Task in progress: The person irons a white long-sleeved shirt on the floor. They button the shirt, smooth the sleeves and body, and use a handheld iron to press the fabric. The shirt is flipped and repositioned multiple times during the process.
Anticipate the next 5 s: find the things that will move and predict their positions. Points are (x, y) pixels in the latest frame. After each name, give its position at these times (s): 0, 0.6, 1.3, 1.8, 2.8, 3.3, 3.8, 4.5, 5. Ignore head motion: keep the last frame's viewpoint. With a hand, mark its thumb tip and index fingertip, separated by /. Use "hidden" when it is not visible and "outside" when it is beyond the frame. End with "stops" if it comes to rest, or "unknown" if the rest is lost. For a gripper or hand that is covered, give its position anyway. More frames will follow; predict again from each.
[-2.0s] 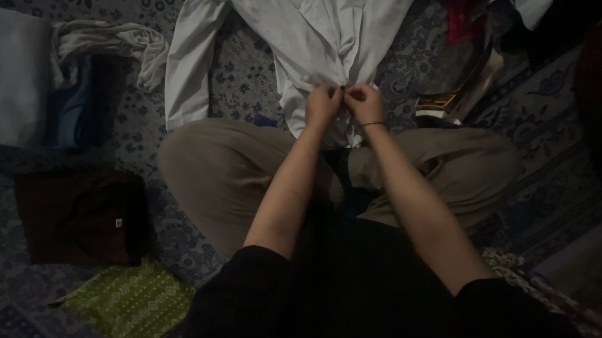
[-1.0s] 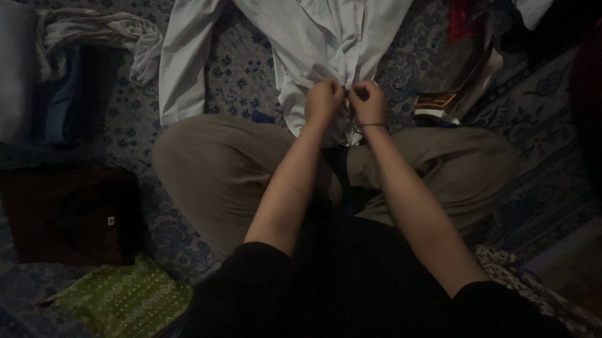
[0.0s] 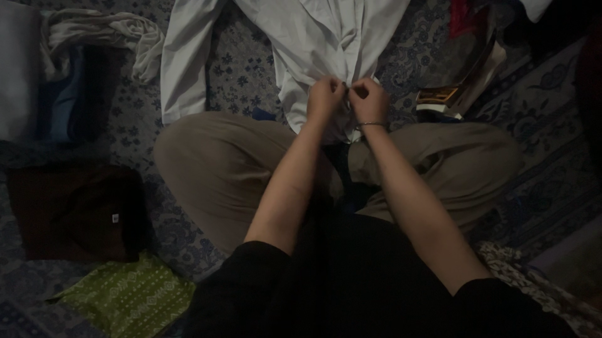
white long-sleeved shirt: (326, 38) (326, 39) (325, 41) (326, 42) (326, 38) (333, 13) outside outside outside
left hand: (342, 84)/(338, 85) (341, 82)/(337, 84) (342, 82)/(338, 84) (342, 83)/(335, 86) (341, 76)/(337, 78) (326, 59)/(329, 55) (284, 47)/(274, 28) (320, 70)/(323, 58) outside
right hand: (351, 89)/(354, 86) (351, 88)/(351, 87) (348, 90)/(351, 88) (344, 90)/(351, 86) (354, 84)/(355, 79) (361, 45)/(370, 36) outside (369, 75)/(365, 64) (375, 77)/(371, 70)

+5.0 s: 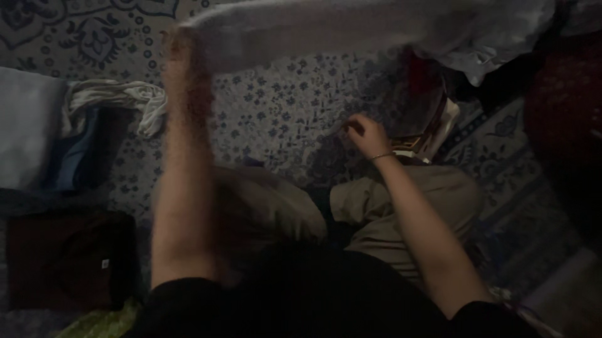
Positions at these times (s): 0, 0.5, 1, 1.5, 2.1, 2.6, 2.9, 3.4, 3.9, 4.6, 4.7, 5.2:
white long-sleeved shirt: (470, 28) (431, 29) (419, 10) (400, 6) (403, 12) (418, 7) (423, 7) (428, 10) (425, 9) (407, 6) (411, 5) (427, 12)
left hand: (189, 43)/(198, 34) (196, 93)/(188, 95) (176, 76)/(195, 77) (148, 54)/(154, 52) (184, 116)/(174, 117) (237, 122)/(229, 108) (242, 118)/(247, 113) (227, 115)/(230, 112) (227, 118)/(229, 117) (251, 108)/(243, 103) (260, 121)/(250, 118) (252, 128)/(251, 127)
right hand: (350, 128)/(345, 122) (341, 122)/(338, 117) (355, 50)/(351, 49) (360, 40)/(354, 39) (365, 69)/(375, 62) (364, 78)/(364, 80) (367, 56)/(376, 49) (352, 23)/(343, 14) (365, 14)/(367, 14) (373, 65)/(379, 58) (383, 74)/(385, 72) (385, 54)/(390, 56)

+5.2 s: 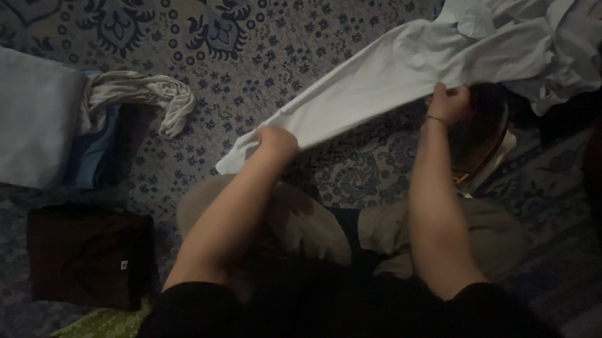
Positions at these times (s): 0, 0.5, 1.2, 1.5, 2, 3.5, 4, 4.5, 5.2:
white long-sleeved shirt: (499, 49) (490, 52) (506, 66) (505, 58) (503, 56) (503, 64) (494, 60) (476, 65) (447, 66)
cream handheld iron: (484, 146) (484, 146) (481, 148) (456, 155) (384, 152) (355, 142) (389, 106) (329, 142) (261, 165)
left hand: (284, 150)/(283, 147) (306, 128)/(298, 114) (292, 106)/(292, 106) (323, 132)/(319, 129) (334, 167)/(332, 165) (302, 125)/(300, 116) (287, 146)/(289, 139) (249, 171)/(254, 165) (224, 182)/(223, 176)
right hand: (437, 84)/(442, 87) (511, 111)/(522, 105) (493, 146)/(492, 144) (460, 151)/(463, 147) (385, 149)/(391, 135) (354, 139)/(366, 126) (386, 94)/(405, 90) (333, 137)/(344, 128) (266, 171)/(276, 156)

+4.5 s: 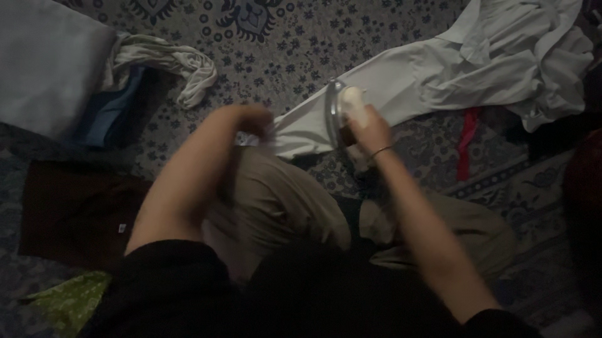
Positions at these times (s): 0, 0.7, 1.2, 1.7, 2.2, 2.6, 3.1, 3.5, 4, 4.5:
white long-sleeved shirt: (499, 64) (475, 59) (453, 44) (433, 42) (416, 41) (419, 39) (422, 44) (405, 51) (421, 49) (448, 50)
cream handheld iron: (350, 117) (281, 131) (309, 97) (321, 83) (226, 99) (242, 85) (335, 74) (264, 97) (214, 108) (332, 79)
left hand: (262, 140)/(266, 136) (236, 147)/(234, 142) (221, 127)/(218, 124) (179, 93)/(164, 88) (205, 121)/(201, 124) (205, 124)/(199, 130) (205, 126)/(201, 131) (202, 125)/(198, 131) (210, 128)/(205, 127) (237, 138)/(234, 119)
right hand: (350, 117)/(361, 111) (281, 140)/(291, 128) (315, 90)/(331, 81) (341, 87)/(351, 77) (243, 110)/(255, 97) (255, 81)/(273, 73) (349, 60)/(366, 59) (291, 94)/(298, 90) (236, 116)/(251, 100) (346, 74)/(364, 70)

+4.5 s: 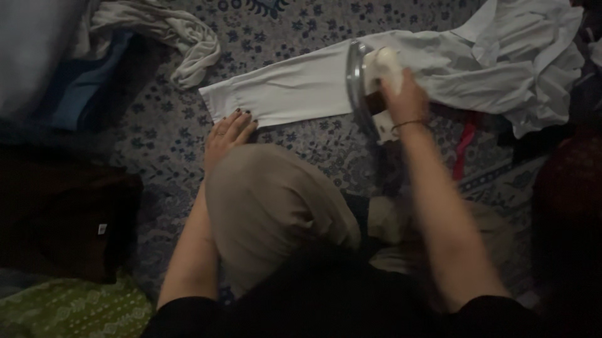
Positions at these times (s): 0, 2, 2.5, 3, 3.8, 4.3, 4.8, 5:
white long-sleeved shirt: (499, 68) (386, 55) (411, 59) (443, 115) (411, 187) (391, 191) (403, 174) (414, 175)
cream handheld iron: (375, 89) (407, 162) stops
left hand: (256, 145)/(254, 123) (284, 56)/(286, 50) (377, 108)/(382, 105) (384, 128)/(375, 109) (237, 241)/(234, 221) (280, 249)/(266, 238) (284, 193)/(280, 186) (226, 183)/(241, 178)
right hand: (380, 79)/(398, 76) (433, 105)/(457, 87) (510, 83)/(512, 62) (534, 191)/(578, 170) (461, 232)/(482, 221) (486, 225)/(483, 218) (472, 223)/(494, 210) (465, 216)/(491, 210)

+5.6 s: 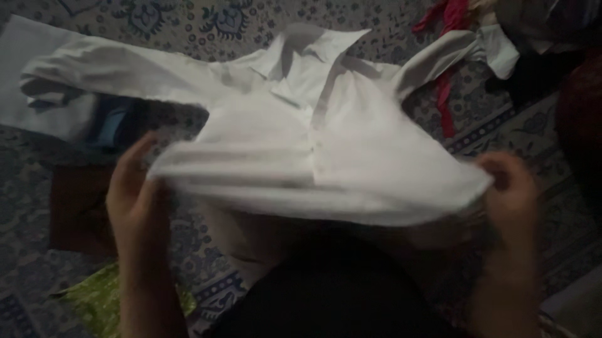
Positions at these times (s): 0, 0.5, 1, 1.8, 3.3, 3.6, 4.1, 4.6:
white long-sleeved shirt: (309, 131) outside (290, 76) (291, 85) (292, 90) (294, 96) (292, 94) (293, 99)
left hand: (159, 178)/(152, 150) outside (187, 148)/(192, 142) (312, 174)/(311, 170) (329, 148)/(327, 138) (320, 141)/(317, 137) (303, 163)/(302, 162) (308, 177)/(308, 177)
right hand: (474, 177)/(481, 166) outside (395, 137)/(393, 133) (371, 144)/(373, 139) (373, 137)/(369, 131) (362, 150)/(365, 142) (377, 169)/(373, 162) (370, 173)/(362, 167)

